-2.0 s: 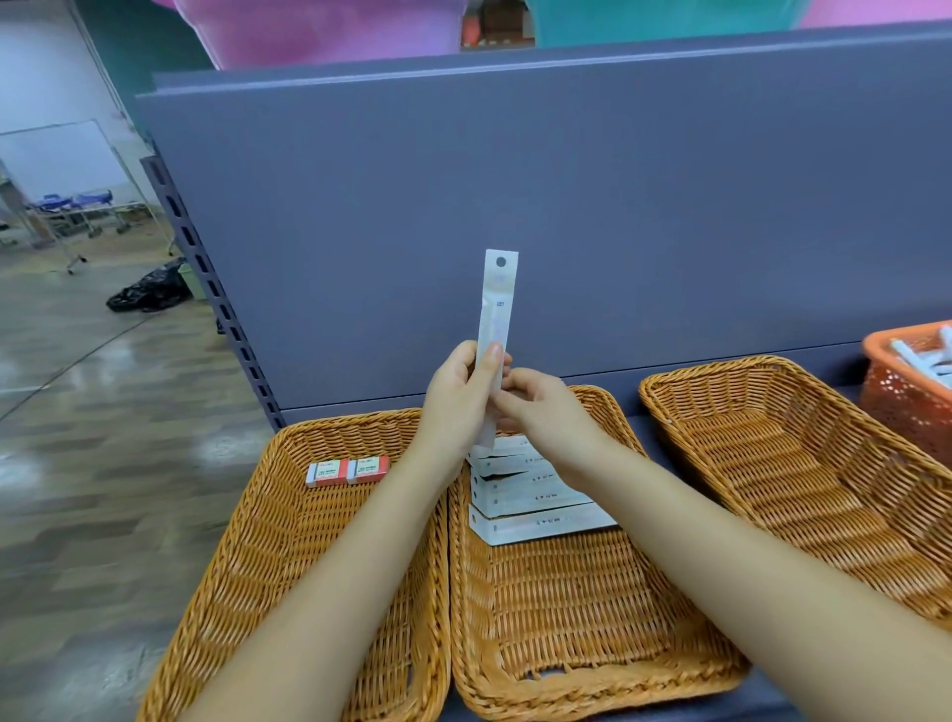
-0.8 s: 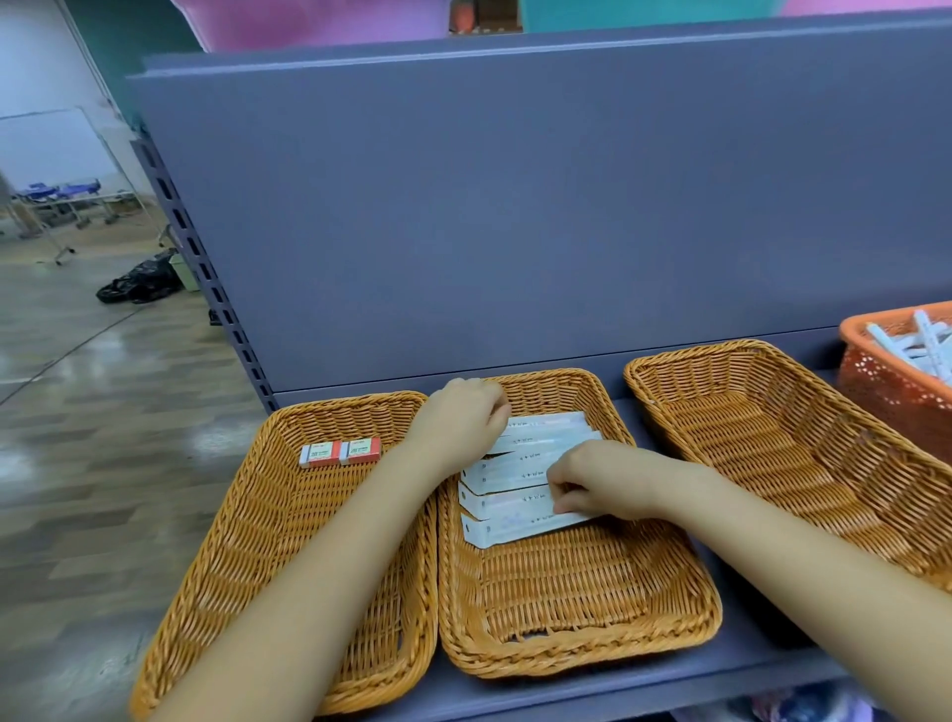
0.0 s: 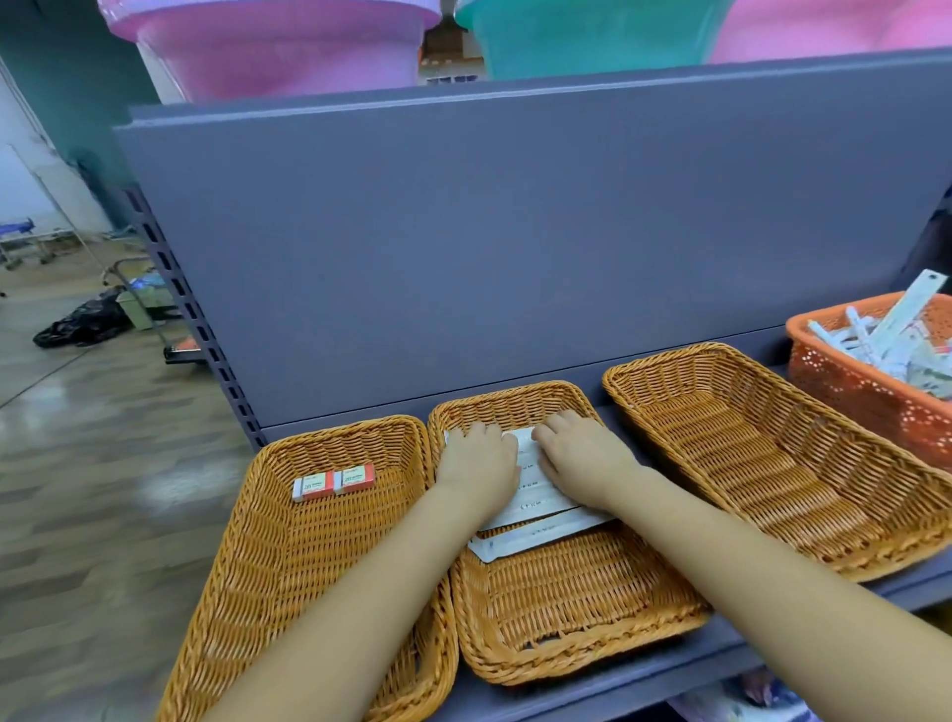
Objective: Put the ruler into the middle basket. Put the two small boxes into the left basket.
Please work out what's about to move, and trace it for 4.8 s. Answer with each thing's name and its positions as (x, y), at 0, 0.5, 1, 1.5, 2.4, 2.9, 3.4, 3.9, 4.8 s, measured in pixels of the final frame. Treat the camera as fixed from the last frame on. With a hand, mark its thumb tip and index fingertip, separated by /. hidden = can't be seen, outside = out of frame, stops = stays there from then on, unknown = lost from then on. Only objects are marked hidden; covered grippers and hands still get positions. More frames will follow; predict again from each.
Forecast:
small red and white box: hidden hidden hidden hidden hidden outside outside (925, 334) (889, 353)
left hand: (518, 452)/(502, 431) (580, 410)/(562, 395) (800, 379)/(759, 358) (929, 347)/(889, 334) outside/(941, 340) outside outside (926, 355)/(932, 314) (871, 335)/(882, 344)
right hand: (535, 445)/(535, 432) (598, 396)/(600, 382) (833, 364)/(825, 352) outside outside outside outside outside outside

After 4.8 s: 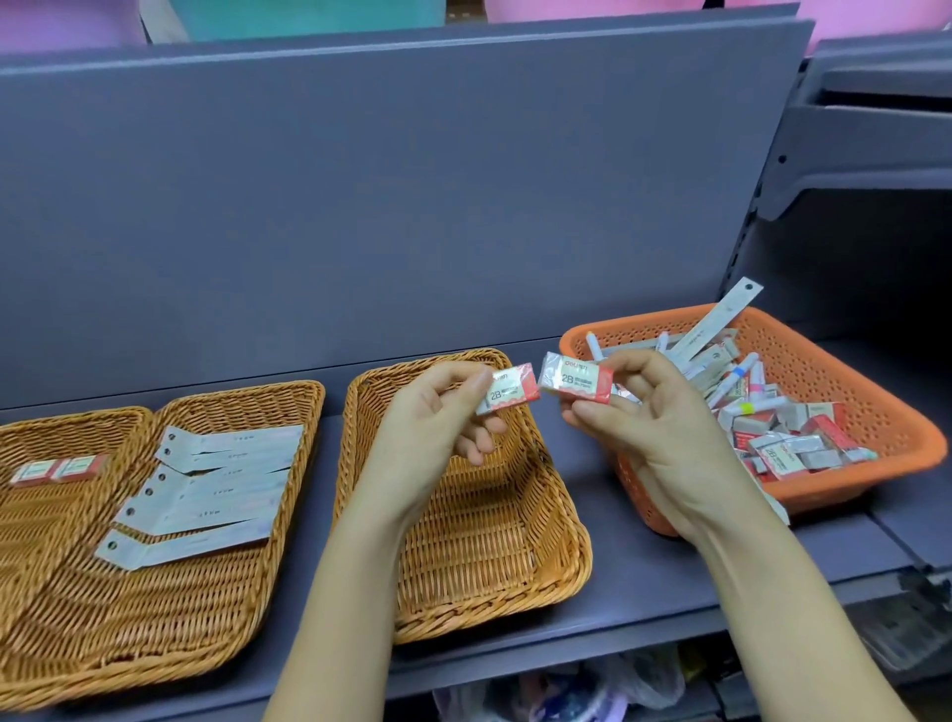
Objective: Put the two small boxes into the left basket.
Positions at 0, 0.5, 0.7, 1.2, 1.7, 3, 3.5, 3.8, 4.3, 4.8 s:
small red and white box: (507, 389) (483, 399) (466, 419) (297, 476) (38, 518) (79, 487) stops
small red and white box: (576, 378) (539, 392) (526, 406) (359, 472) (40, 520) (30, 465) (45, 471) (53, 473) (58, 482) (69, 484)
left hand: (486, 367)/(506, 377) (481, 421)/(488, 381) (464, 435)/(467, 392) (278, 510)/(265, 469) outside (17, 492)/(28, 465) (34, 485)/(37, 462) (32, 486)/(31, 459) (13, 475)/(26, 454) (15, 475)/(32, 458)
right hand: (561, 433)/(594, 372) (534, 422)/(554, 375) (520, 438)/(529, 390) (367, 498)/(359, 455) (62, 539)/(34, 503) (22, 475)/(39, 452) (35, 480)/(51, 454) (39, 481)/(61, 453) (37, 484)/(71, 453) (48, 483)/(86, 451)

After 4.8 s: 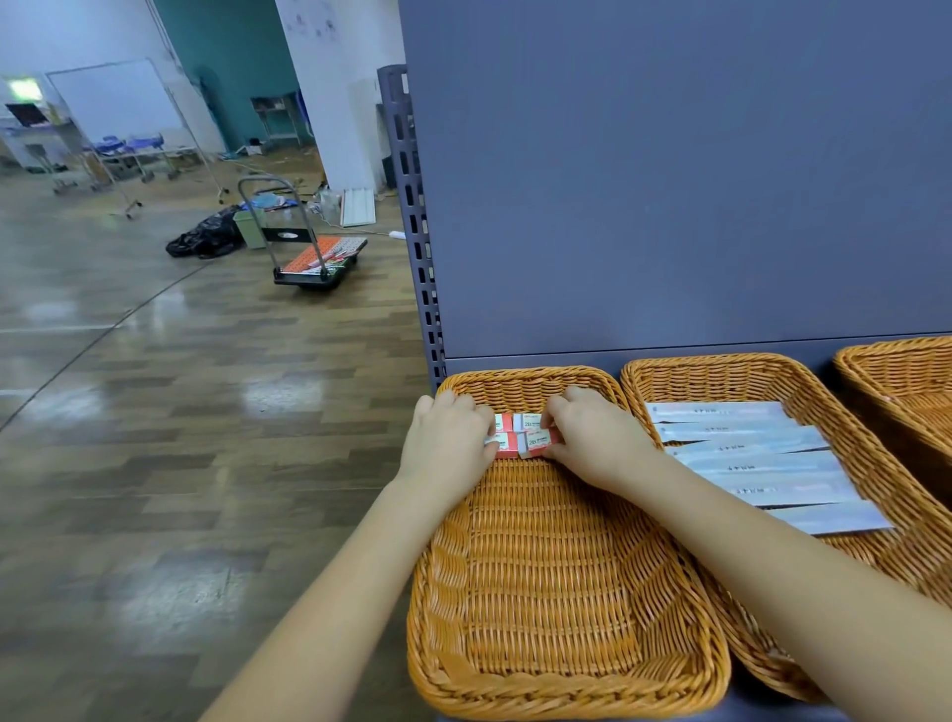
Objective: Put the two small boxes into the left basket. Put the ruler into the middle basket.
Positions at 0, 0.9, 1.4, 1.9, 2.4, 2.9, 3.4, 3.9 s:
left hand: (505, 427)/(493, 410) (584, 408)/(564, 391) (894, 438)/(839, 412) outside outside outside outside outside
right hand: (530, 438)/(540, 408) (611, 399)/(617, 386) (923, 452)/(922, 421) outside outside outside outside outside

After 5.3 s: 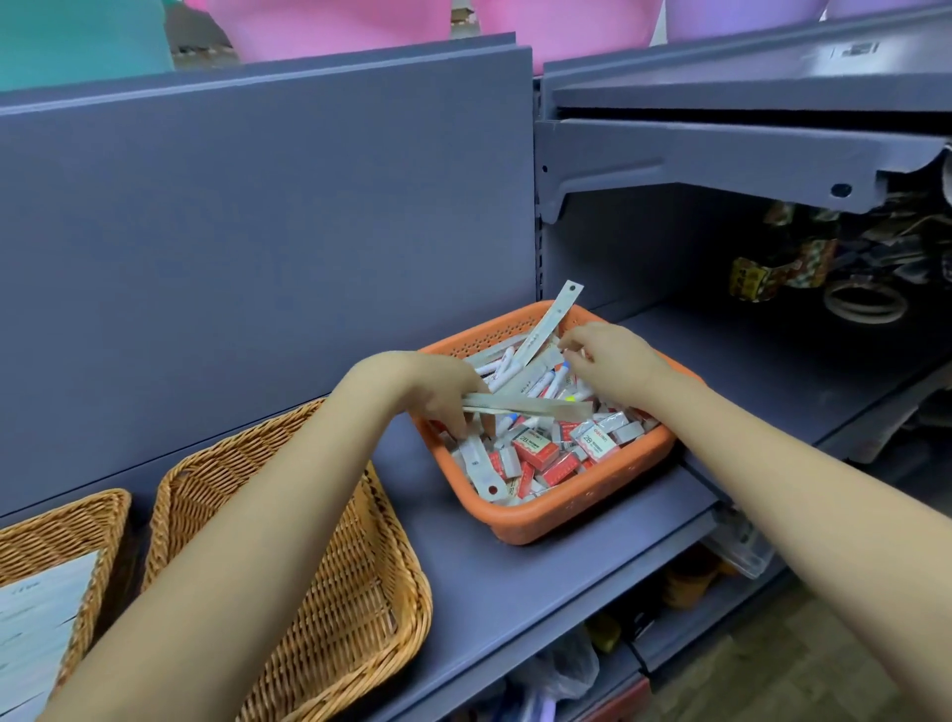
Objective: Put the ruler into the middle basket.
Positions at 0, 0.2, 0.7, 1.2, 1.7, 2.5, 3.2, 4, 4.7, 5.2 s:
bunch of sleeved rulers: (518, 405) (506, 419) (472, 276) (347, 312) (63, 442) outside outside outside outside outside
left hand: (464, 434)/(491, 435) (452, 437)/(464, 426) (475, 304)/(482, 324) (369, 305)/(373, 332) (100, 424)/(114, 450) outside outside outside outside outside
right hand: (568, 345)/(557, 340) (571, 349)/(561, 346) (545, 353)/(535, 349) (426, 372)/(436, 372) (188, 490)/(202, 468) outside outside outside outside outside

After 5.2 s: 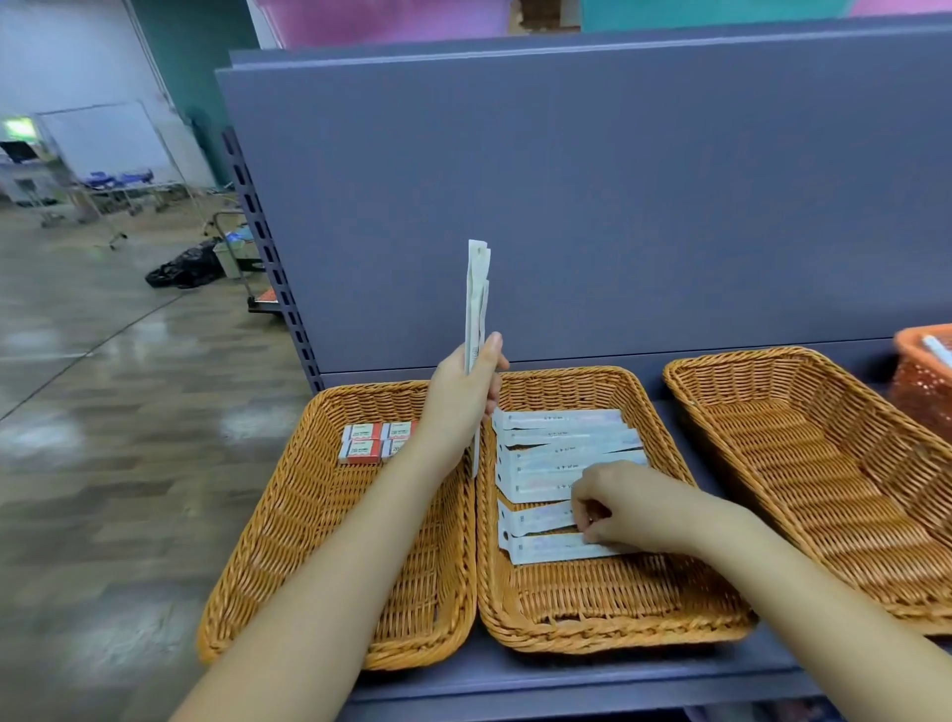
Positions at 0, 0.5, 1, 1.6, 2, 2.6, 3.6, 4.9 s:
bunch of sleeved rulers: (476, 350) (470, 325) (473, 341) (463, 341) (473, 346) (492, 346) (509, 344) (499, 354)
ruler in white sleeve: (573, 546) (580, 527) stops
ruler in white sleeve: hidden (483, 341) (519, 372) (587, 438) (594, 562) (574, 563) (588, 543) (588, 543)
left hand: (495, 331)/(507, 364) (482, 307)/(509, 328) (484, 330)/(507, 331) (473, 335)/(503, 344) (480, 335)/(510, 348) (500, 340)/(526, 353) (521, 345)/(544, 349) (502, 346)/(534, 356)
right hand: (581, 528)/(580, 529) (471, 411)/(472, 414) (519, 409)/(509, 398) (617, 451)/(624, 476) (606, 542)/(638, 554) (589, 547)/(617, 541) (517, 410)/(517, 406) (613, 551)/(610, 549)

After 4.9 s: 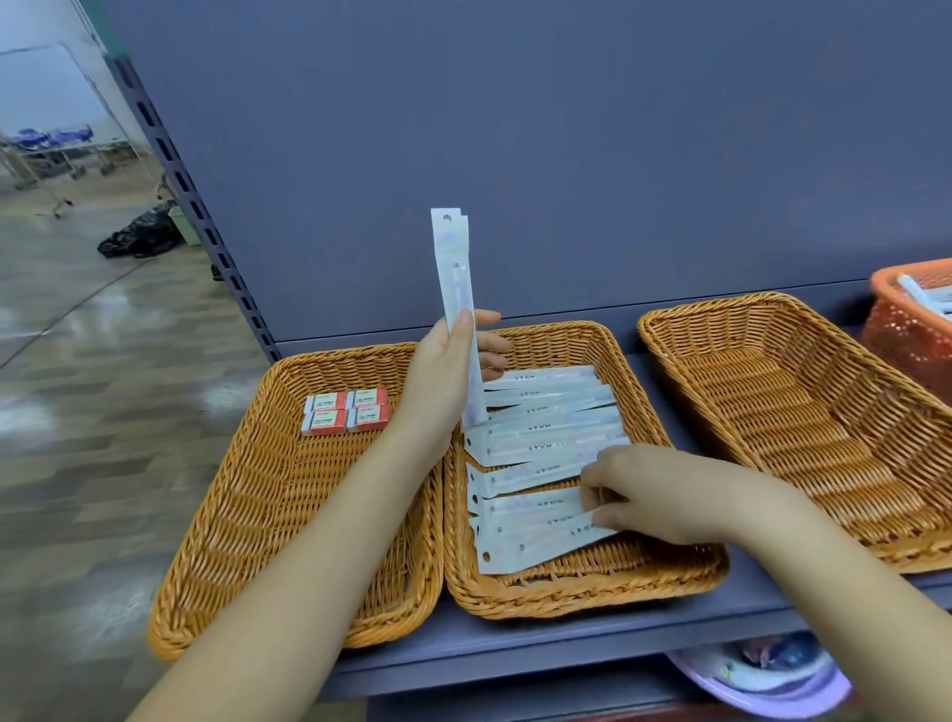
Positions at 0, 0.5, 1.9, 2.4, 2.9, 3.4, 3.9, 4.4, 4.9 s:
bunch of sleeved rulers: (460, 313) (466, 312) (457, 313) (456, 317) (457, 315) (465, 316) (486, 307) (564, 427) (546, 478)
ruler in white sleeve: (550, 542) (555, 548) (571, 537) stops
ruler in white sleeve: hidden hidden (560, 340) (595, 542) (578, 567) (580, 560) stops
left hand: (463, 303)/(497, 313) (470, 303)/(504, 313) (460, 308)/(494, 304) (457, 310)/(490, 309) (458, 309)/(491, 311) (467, 308)/(495, 305) (492, 304)/(518, 302) (460, 316)/(475, 293) (515, 371)/(523, 357)
right hand: (584, 510)/(581, 508) (575, 518)/(562, 522) (561, 362)/(542, 345) (606, 546)/(594, 540) (584, 555)/(557, 551) (576, 547)/(554, 530) (495, 340)/(491, 342) (588, 414)/(588, 424) (572, 458)/(568, 461)

